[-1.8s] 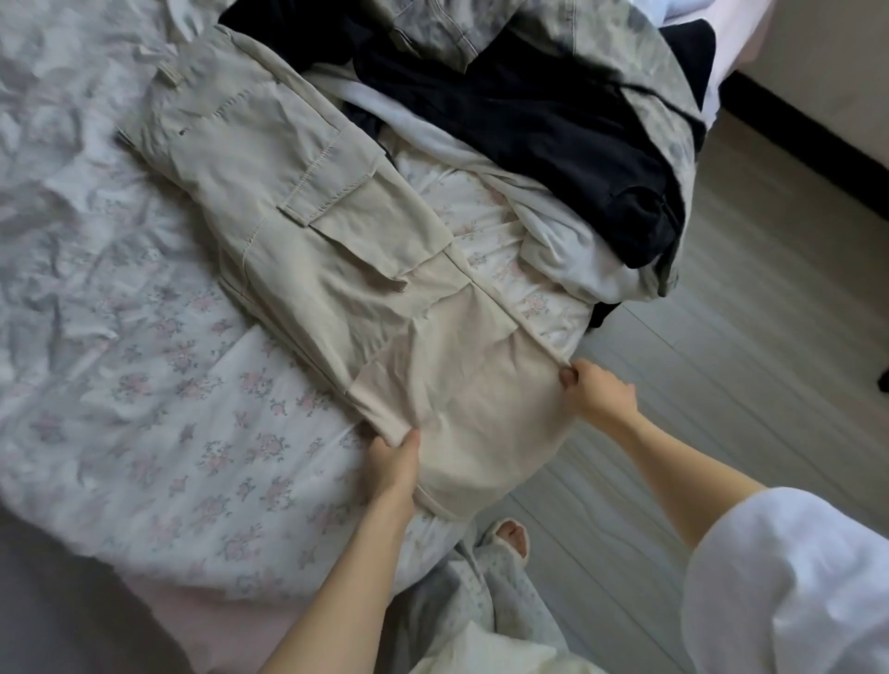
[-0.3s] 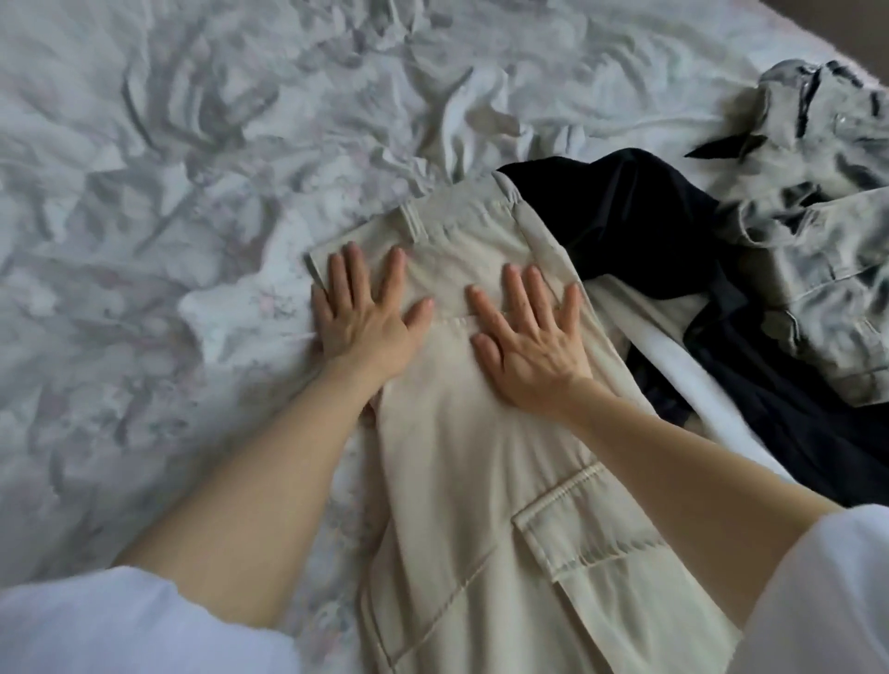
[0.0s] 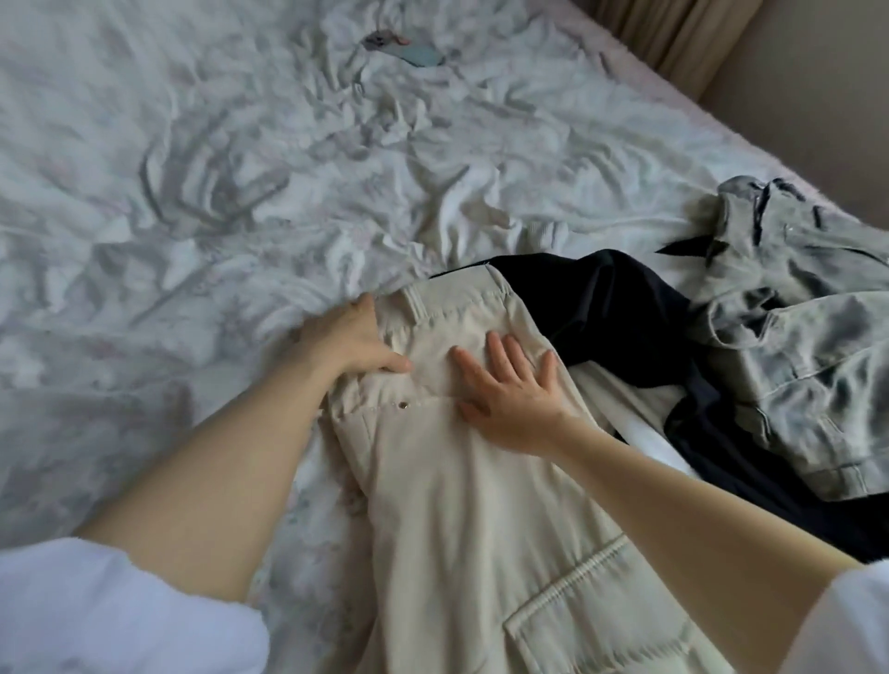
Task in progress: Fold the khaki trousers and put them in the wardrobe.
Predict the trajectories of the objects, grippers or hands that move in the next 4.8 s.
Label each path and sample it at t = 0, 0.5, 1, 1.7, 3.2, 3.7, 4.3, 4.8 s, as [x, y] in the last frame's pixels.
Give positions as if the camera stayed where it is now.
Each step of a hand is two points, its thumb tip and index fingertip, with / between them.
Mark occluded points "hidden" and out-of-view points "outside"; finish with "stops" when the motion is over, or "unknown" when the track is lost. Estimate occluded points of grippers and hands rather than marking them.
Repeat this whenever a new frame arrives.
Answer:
khaki cargo trousers: [486, 493] [520, 517] outside outside outside outside outside outside
left hand: [411, 359]/[364, 291] [461, 386]/[463, 332] outside [497, 616]/[440, 495] outside outside outside outside
right hand: [458, 400]/[454, 344] [550, 346]/[537, 228] outside/[663, 626] [602, 571]/[577, 481] outside outside [621, 640]/[602, 563] [650, 571]/[644, 574]

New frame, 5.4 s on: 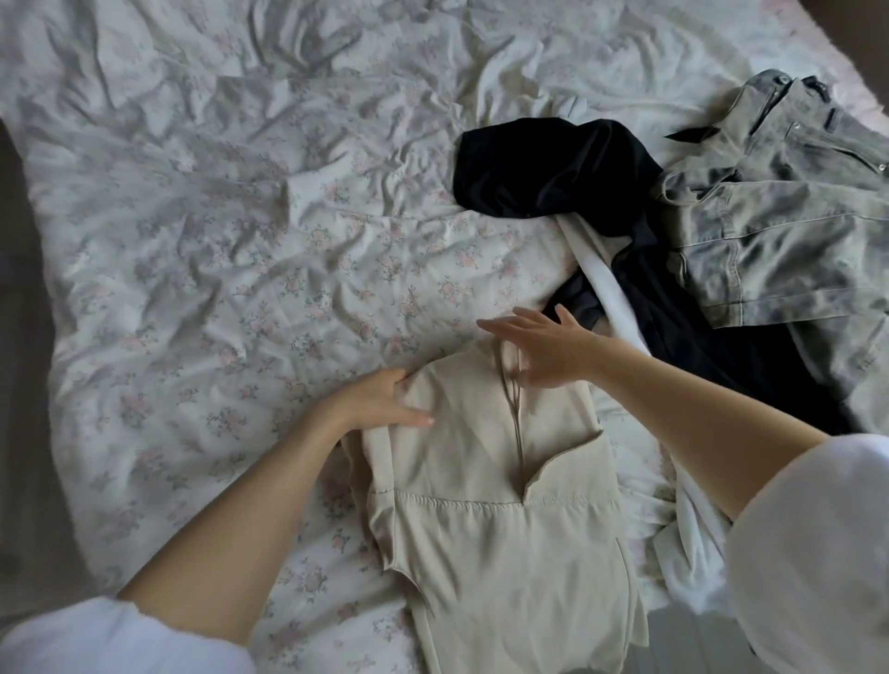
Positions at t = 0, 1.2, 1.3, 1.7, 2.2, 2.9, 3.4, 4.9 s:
khaki cargo trousers: [493, 493] [498, 476] [488, 473] [487, 502] [492, 489] [490, 485] [490, 489] [489, 502]
left hand: [435, 418]/[421, 381] [435, 556]/[440, 523] [452, 603]/[452, 545] [386, 437]/[381, 423] [402, 384]/[399, 412] [408, 379]/[393, 382] [403, 382]/[392, 399] [420, 393]/[389, 404]
right hand: [517, 372]/[479, 316] [607, 527]/[589, 489] [604, 598]/[577, 532] [598, 440]/[593, 432] [568, 357]/[575, 373] [576, 358]/[581, 369] [578, 356]/[577, 358] [571, 352]/[577, 355]

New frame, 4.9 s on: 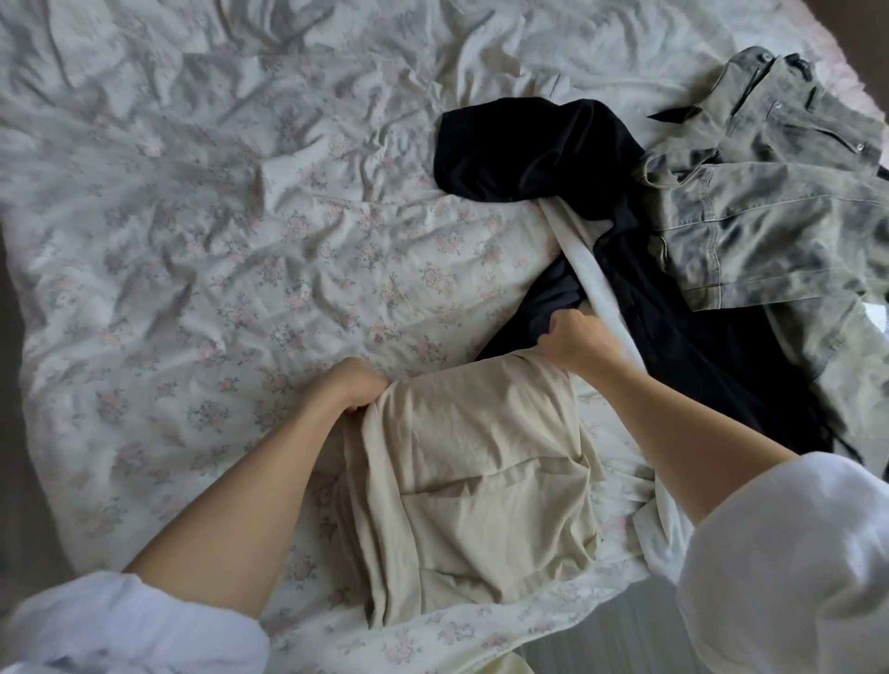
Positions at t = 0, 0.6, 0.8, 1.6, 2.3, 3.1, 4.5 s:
khaki cargo trousers: [472, 486] [471, 480] [469, 489] [469, 480] outside hidden hidden
left hand: [403, 382]/[372, 393] [344, 362]/[338, 391] [417, 404]/[402, 378] [409, 442]/[368, 413] outside unknown
right hand: [553, 337]/[559, 341] [578, 334]/[576, 341] [522, 395]/[516, 363] [519, 428]/[561, 411] [286, 372]/[316, 284] unknown

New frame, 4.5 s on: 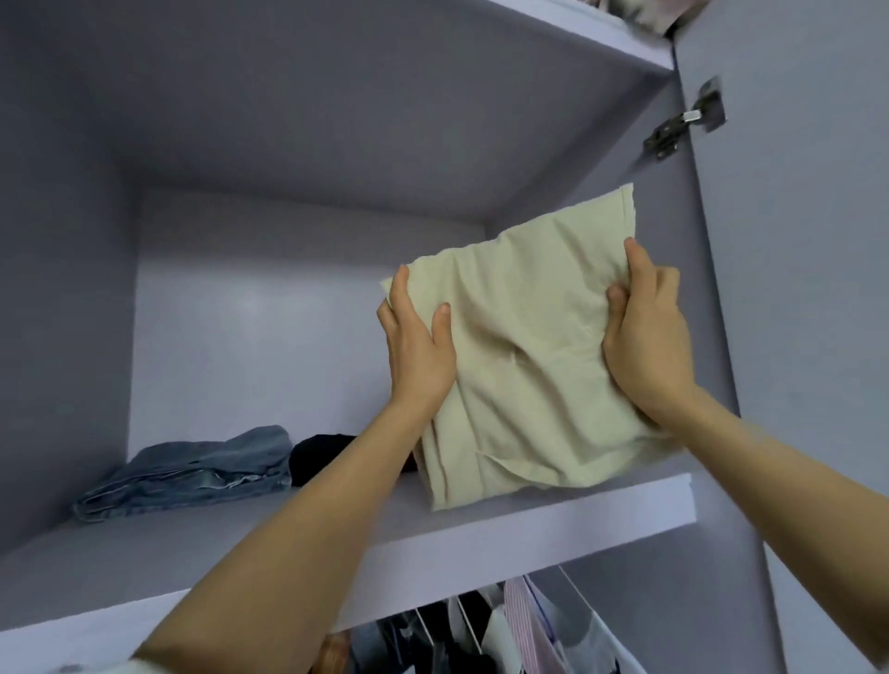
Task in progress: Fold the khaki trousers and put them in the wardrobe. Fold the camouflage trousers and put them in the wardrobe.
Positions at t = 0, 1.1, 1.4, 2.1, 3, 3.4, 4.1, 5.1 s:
khaki cargo trousers: [528, 354] [490, 432] [505, 432] [510, 424] [510, 424] [510, 424] hidden hidden
left hand: [444, 303]/[404, 261] [442, 418]/[418, 411] [475, 421]/[454, 424] [339, 455]/[307, 417] [323, 482]/[312, 440] [224, 594]/[196, 546] unknown
right hand: [615, 283]/[630, 237] [517, 403]/[512, 398] [499, 398]/[493, 393] [407, 439]/[393, 416] [366, 467]/[363, 445] [325, 545]/[303, 535] unknown

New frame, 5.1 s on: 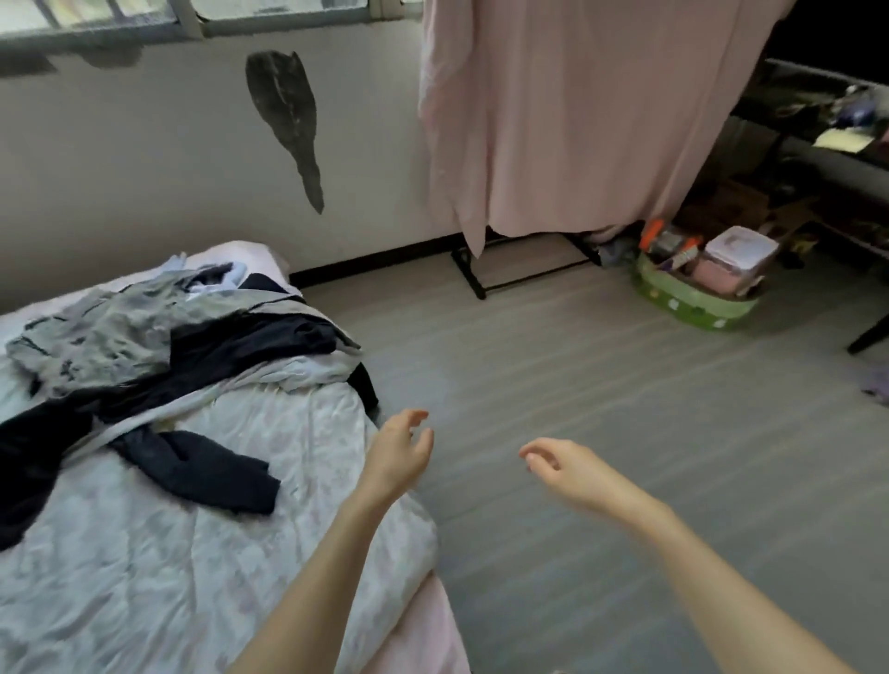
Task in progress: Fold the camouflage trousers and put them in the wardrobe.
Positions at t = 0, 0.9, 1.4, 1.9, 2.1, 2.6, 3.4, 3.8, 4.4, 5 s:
camouflage trousers: [118, 333] [118, 333] [118, 333] [118, 333] [142, 333] [139, 359] [132, 253] [188, 183] [432, 116] [496, 135]
left hand: [426, 426]/[425, 410] [207, 313]/[202, 316] [107, 293]/[100, 297] [116, 326]/[108, 327] [139, 315]/[131, 324] [51, 356]/[41, 374] [104, 257]/[79, 242] [143, 182]/[39, 128] [378, 141]/[375, 133] [414, 94]/[420, 76]
right hand: [527, 453]/[516, 453] [285, 265]/[278, 277] [174, 261]/[178, 271] [122, 290]/[104, 291] [128, 303]/[133, 313] [101, 301]/[121, 299] [120, 205]/[114, 202] [189, 103]/[180, 95] outside [555, 52]/[552, 47]

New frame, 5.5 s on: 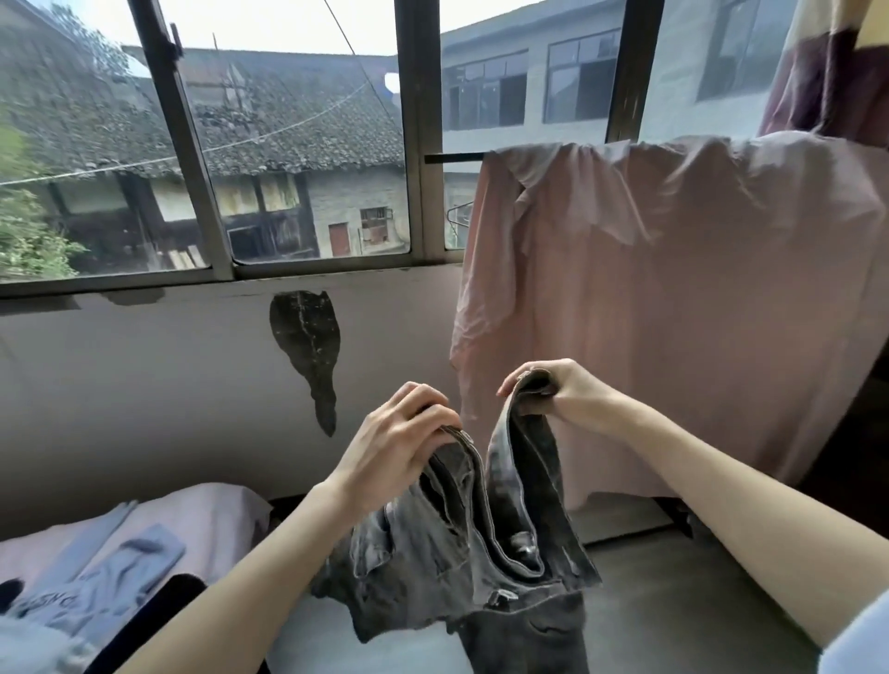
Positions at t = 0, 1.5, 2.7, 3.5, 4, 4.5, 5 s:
camouflage trousers: [472, 556] [521, 608] outside hidden outside outside hidden
left hand: [457, 424]/[459, 422] [485, 482]/[458, 471] unknown
right hand: [518, 413]/[501, 398] [523, 480]/[511, 462] [175, 583]/[169, 535] unknown

